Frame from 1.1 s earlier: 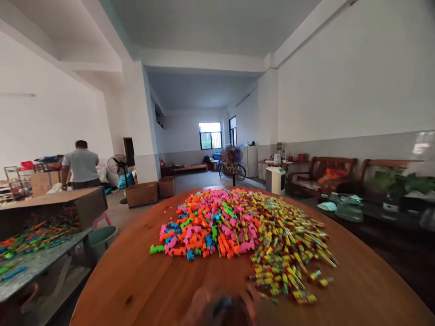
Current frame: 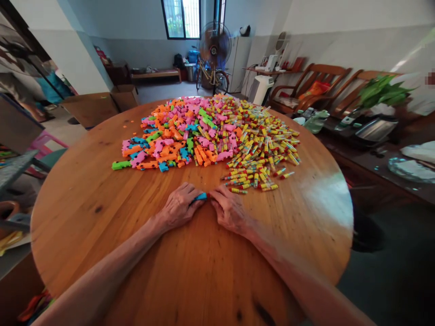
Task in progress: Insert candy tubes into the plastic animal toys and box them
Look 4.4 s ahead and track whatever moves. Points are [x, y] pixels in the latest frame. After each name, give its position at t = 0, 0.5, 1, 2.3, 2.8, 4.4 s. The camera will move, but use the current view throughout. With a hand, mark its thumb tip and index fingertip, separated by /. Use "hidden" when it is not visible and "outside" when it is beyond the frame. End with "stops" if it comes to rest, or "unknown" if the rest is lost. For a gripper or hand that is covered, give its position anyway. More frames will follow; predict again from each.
orange plastic animal toy: [148, 165] [148, 165] [148, 165] [140, 172] [178, 199] [190, 199]
left hand: [203, 199]/[201, 201] [203, 199]/[202, 200] [203, 199]/[201, 202] [156, 142]/[152, 132] [176, 202]/[177, 198] [193, 201]/[191, 202]
right hand: [215, 200]/[208, 198] [214, 201]/[206, 200] [214, 205]/[206, 204] [233, 150]/[217, 138] [209, 213]/[202, 211] [210, 204]/[200, 202]

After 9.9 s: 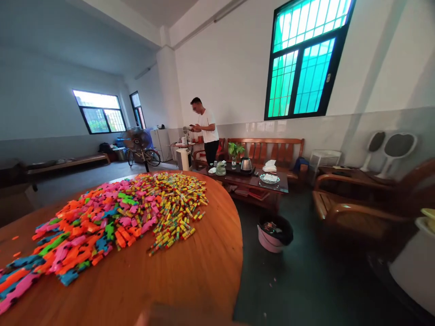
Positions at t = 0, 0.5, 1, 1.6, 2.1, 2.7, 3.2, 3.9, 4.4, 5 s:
green plastic animal toy: hidden outside outside outside outside [91, 310] [109, 297] stops
yellow candy tube: hidden hidden hidden [152, 271] [155, 277] [145, 293] [137, 282] [140, 285] [139, 288] [138, 292]

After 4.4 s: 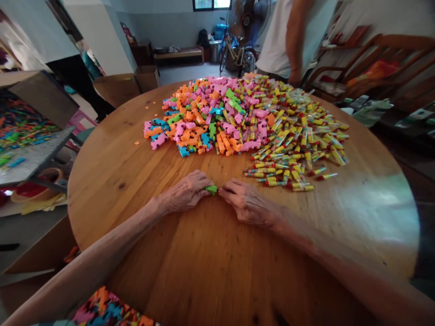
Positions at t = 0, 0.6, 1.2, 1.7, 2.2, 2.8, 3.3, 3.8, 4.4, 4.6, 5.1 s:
green plastic animal toy: [211, 189] [209, 190] [146, 220] [68, 257] [68, 257] [68, 257] [68, 257] [68, 257] [68, 257] [68, 257] hidden
yellow candy tube: [221, 191] [219, 194] [166, 204] [92, 219] [92, 219] [92, 219] [92, 219] [92, 219] [92, 219] [92, 219] hidden
blue plastic animal toy: [184, 151] [184, 151] [184, 151] [180, 165] [180, 197] [222, 190] [221, 189] [223, 189] [221, 190] [169, 207] hidden
yellow candy tube: hidden hidden hidden [249, 208] [240, 212] [241, 197] [234, 191] [235, 192] [201, 202] [186, 206] hidden
pink plastic animal toy: [158, 141] [158, 141] [158, 141] [158, 141] [158, 141] [158, 141] [158, 141] [158, 141] [158, 141] [158, 141] [162, 151]
yellow candy tube: hidden hidden hidden [319, 213] [319, 213] [319, 213] [319, 213] [319, 213] [319, 213] [319, 213] [292, 218]
left hand: [211, 191]/[212, 193] [206, 193]/[207, 194] [148, 183]/[151, 172] [178, 174]/[185, 169] [184, 200]/[192, 194] [229, 198]/[227, 196] [227, 197]/[227, 194] [228, 195]/[225, 196] [225, 195]/[220, 197] [170, 215]/[166, 217] [166, 149]/[160, 156]
right hand: [230, 200]/[218, 197] [225, 197]/[222, 197] [251, 191]/[240, 188] [249, 225]/[245, 226] [242, 226]/[246, 228] [246, 205]/[240, 202] [240, 197]/[235, 192] [241, 201]/[236, 199] [239, 207]/[235, 204] [267, 202]/[264, 205] unknown

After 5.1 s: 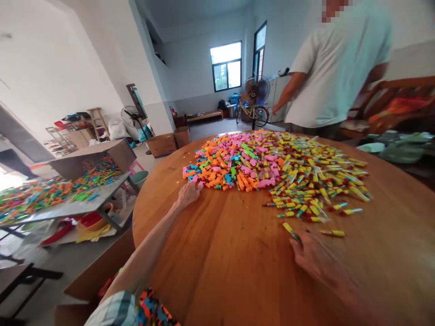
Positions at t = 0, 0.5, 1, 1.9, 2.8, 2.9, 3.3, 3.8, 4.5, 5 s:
pink plastic animal toy: [199, 186] [214, 214] [231, 224] [234, 222] [233, 221] [231, 221] [213, 233] hidden hidden hidden
yellow candy tube: [289, 227] [278, 232] [250, 227] [244, 222] [234, 227] [233, 228] [229, 230] [138, 246] hidden hidden
orange plastic animal toy: hidden [215, 185] [215, 185] [215, 185] [215, 185] [215, 185] [215, 185] [215, 185] [214, 211] [228, 228]
yellow candy tube: hidden hidden hidden hidden hidden hidden hidden hidden [278, 213] [271, 220]
left hand: [200, 185]/[196, 190] [213, 216]/[210, 214] [231, 226]/[228, 228] [231, 225]/[230, 226] [229, 222]/[227, 226] [229, 222]/[228, 227] [209, 235]/[205, 239] [202, 201]/[197, 199] [212, 214]/[208, 219] [225, 228]/[223, 220]

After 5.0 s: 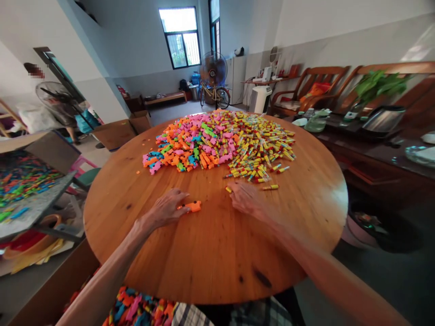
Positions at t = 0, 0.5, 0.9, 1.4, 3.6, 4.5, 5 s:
orange plastic animal toy: [192, 206] [196, 204] [200, 196] [200, 195] [113, 270] stops
yellow candy tube: [229, 190] [217, 197] [211, 195] [208, 198] [119, 249] stops
pink plastic animal toy: [155, 168] [155, 168] [155, 168] [155, 168] [165, 192] [214, 203] [218, 202]
yellow candy tube: [271, 187] [271, 187] [271, 187] [271, 187] hidden [233, 198] [227, 201]
left hand: [189, 207]/[188, 200] [199, 206]/[199, 204] [200, 198]/[201, 202] [199, 199]/[201, 201] [167, 196]/[167, 193] [215, 206]/[213, 204] [216, 204]/[214, 206]
right hand: [235, 195]/[230, 193] [224, 203]/[216, 198] [215, 200]/[211, 199] [213, 200]/[208, 200] [254, 198]/[247, 198] [235, 202]/[238, 201] [233, 206]/[227, 204]

